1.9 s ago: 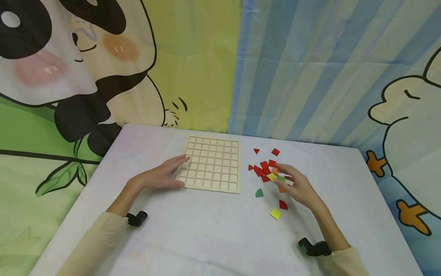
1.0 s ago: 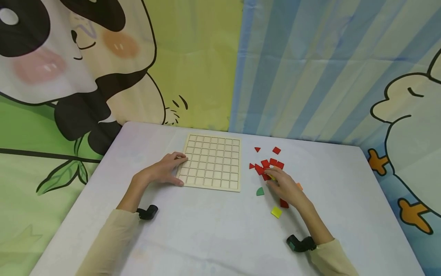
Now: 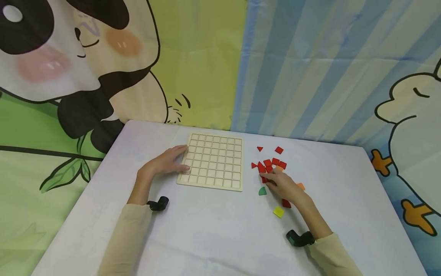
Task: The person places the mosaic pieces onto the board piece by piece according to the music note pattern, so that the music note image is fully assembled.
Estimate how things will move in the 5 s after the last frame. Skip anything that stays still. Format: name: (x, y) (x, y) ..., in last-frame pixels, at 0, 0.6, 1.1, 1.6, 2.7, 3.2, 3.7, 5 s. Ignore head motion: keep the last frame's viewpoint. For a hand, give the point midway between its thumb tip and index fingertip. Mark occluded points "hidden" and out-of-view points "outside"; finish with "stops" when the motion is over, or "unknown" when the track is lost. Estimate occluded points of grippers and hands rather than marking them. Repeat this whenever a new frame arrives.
red quarter-circle mosaic piece: (265, 180) (265, 180) (264, 168) (258, 163) (227, 167) (214, 171) (211, 178) (214, 179)
right hand: (261, 181) (263, 183) (260, 171) (251, 163) (225, 168) (210, 174) (208, 180) (213, 179)

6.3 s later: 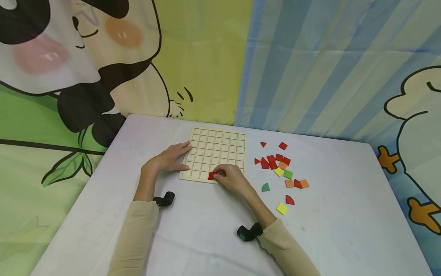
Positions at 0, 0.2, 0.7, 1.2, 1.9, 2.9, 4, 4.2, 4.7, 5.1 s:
right hand: (211, 176) (210, 175) (210, 175) (210, 176) (241, 152) (281, 150) (281, 169) (278, 171) stops

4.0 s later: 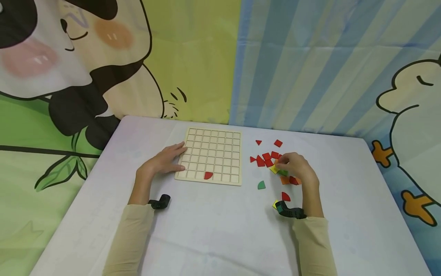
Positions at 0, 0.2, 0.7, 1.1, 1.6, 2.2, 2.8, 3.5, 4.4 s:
yellow square mosaic piece: (274, 169) (274, 170) (274, 168) (275, 168) (264, 155) (232, 162) (200, 171) (198, 174) (198, 176)
right hand: (276, 167) (273, 169) (274, 171) (273, 171) (262, 159) (229, 165) (196, 174) (195, 176) (195, 179)

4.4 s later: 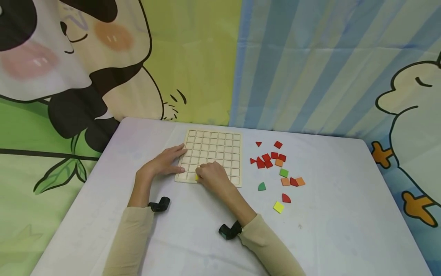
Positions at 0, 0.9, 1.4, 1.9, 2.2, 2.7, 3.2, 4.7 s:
red quarter-circle mosaic piece: (294, 182) (294, 182) (294, 182) (294, 182) (294, 182) (292, 178) (292, 169) (265, 148)
right hand: (196, 181) (197, 183) (216, 166) (281, 153) (296, 184) (291, 181) (289, 172) (264, 146)

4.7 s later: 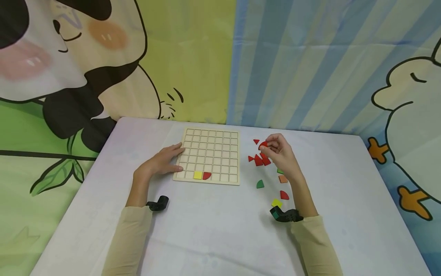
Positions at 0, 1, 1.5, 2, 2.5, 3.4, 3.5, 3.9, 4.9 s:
red quarter-circle mosaic piece: (263, 146) (208, 165) (192, 170) (189, 172) stops
right hand: (262, 144) (204, 170) (187, 175) (184, 178) (183, 177) (187, 173) (190, 165) (210, 145) (261, 130)

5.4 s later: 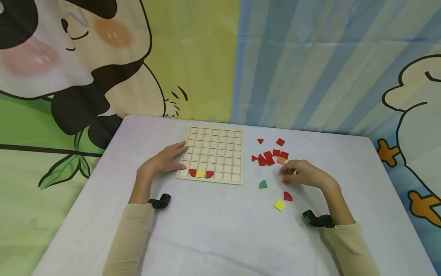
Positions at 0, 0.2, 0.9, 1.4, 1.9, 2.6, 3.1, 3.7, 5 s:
yellow square mosaic piece: (280, 205) (280, 205) (275, 184) (275, 177) (260, 167) (199, 165) stops
right hand: (281, 177) (275, 192) (274, 185) (273, 181) (258, 171) (197, 168) (199, 168) (199, 169) (213, 152)

